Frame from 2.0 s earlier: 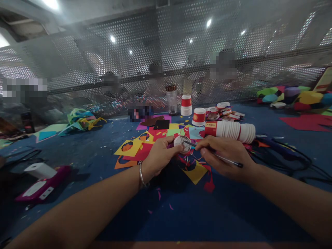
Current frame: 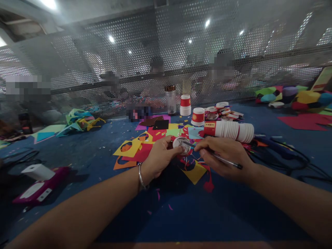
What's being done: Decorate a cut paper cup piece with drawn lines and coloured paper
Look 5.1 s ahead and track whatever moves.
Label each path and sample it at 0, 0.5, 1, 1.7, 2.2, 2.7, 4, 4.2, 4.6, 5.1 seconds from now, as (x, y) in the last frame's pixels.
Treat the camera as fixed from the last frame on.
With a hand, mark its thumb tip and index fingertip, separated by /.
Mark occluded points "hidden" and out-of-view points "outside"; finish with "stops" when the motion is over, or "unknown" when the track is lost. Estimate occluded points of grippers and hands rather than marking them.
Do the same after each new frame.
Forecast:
left hand: (187, 149)/(185, 144) (189, 150)/(185, 145) (188, 151)/(185, 145) (188, 150)/(185, 144) (189, 151)/(185, 146) (192, 151)/(186, 148) (192, 152)/(186, 149) (189, 151)/(186, 147) (194, 154)/(188, 150) (191, 152)/(188, 147)

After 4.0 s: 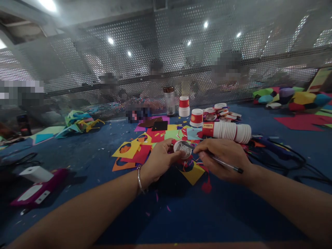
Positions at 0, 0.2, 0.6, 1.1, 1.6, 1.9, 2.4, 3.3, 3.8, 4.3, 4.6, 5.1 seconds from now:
cut paper cup piece: (183, 150) (182, 149) (183, 151) (182, 149) (182, 150) (184, 151) (182, 149) (183, 149) (179, 146) (181, 147) (179, 144) (181, 141)
pen with black end: (213, 158) (211, 158) (213, 158) (211, 159) (211, 159) (213, 160) (212, 160) (213, 161) (212, 159) (212, 156) (216, 153) (208, 139)
left hand: (190, 153)/(184, 150) (187, 152)/(184, 148) (192, 155)/(186, 151) (189, 153)/(186, 148) (188, 153)/(185, 148) (193, 155)/(187, 152) (189, 153)/(185, 148) (190, 153)/(185, 148) (186, 150)/(183, 145) (188, 151)/(184, 147) (181, 144)/(182, 143) (182, 138)/(181, 138)
right hand: (201, 152)/(195, 158) (201, 153)/(194, 159) (201, 152)/(195, 158) (201, 153)/(195, 159) (201, 154)/(193, 158) (203, 153)/(195, 158) (201, 154)/(194, 159) (201, 155)/(194, 160) (202, 152)/(195, 158) (203, 151)/(196, 155) (205, 147)/(197, 151) (196, 136)/(195, 136)

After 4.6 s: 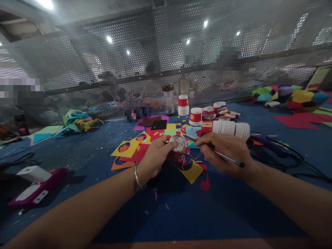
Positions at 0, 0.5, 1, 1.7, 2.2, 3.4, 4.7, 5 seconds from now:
pen with black end: (214, 151) (206, 137) (205, 138) (212, 153) stops
left hand: (180, 143)/(181, 142) (180, 137)/(180, 136) (189, 147)/(187, 143) (183, 143)/(182, 144) stops
right hand: (204, 146)/(196, 149) (194, 135)/(193, 135) (192, 140)/(191, 136) (199, 149)/(192, 154) stops

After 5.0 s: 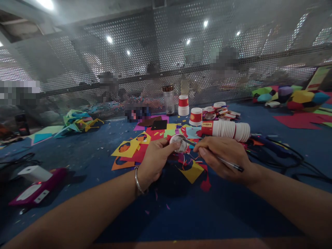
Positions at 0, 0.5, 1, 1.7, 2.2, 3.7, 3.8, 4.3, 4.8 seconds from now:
cut paper cup piece: (178, 144) (179, 145) (179, 144) (179, 144) (178, 143) (180, 144) (180, 144) (181, 147) (190, 173)
left hand: (185, 143)/(183, 144) (185, 144)/(183, 146) (184, 143)/(182, 146) (185, 143)/(183, 145) (185, 142)/(182, 144) (186, 144)/(182, 147) (186, 144)/(183, 146) (186, 146)/(185, 147) (193, 175)/(194, 160)

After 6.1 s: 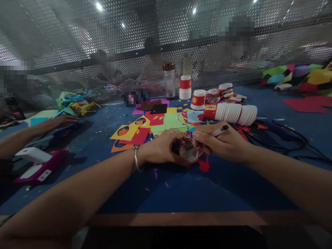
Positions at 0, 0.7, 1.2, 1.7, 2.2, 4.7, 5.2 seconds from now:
right hand: (191, 135)/(197, 150) (190, 135)/(197, 153) (191, 136)/(199, 153) (194, 134)/(202, 153) (196, 131)/(203, 149) stops

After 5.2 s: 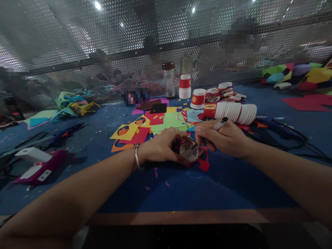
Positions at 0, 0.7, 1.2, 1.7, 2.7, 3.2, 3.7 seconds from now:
right hand: (195, 130)/(201, 147) (192, 133)/(197, 149) (191, 135)/(200, 152) (195, 131)/(203, 149) (189, 132)/(198, 147) (190, 135)/(197, 151) (192, 136)/(200, 153)

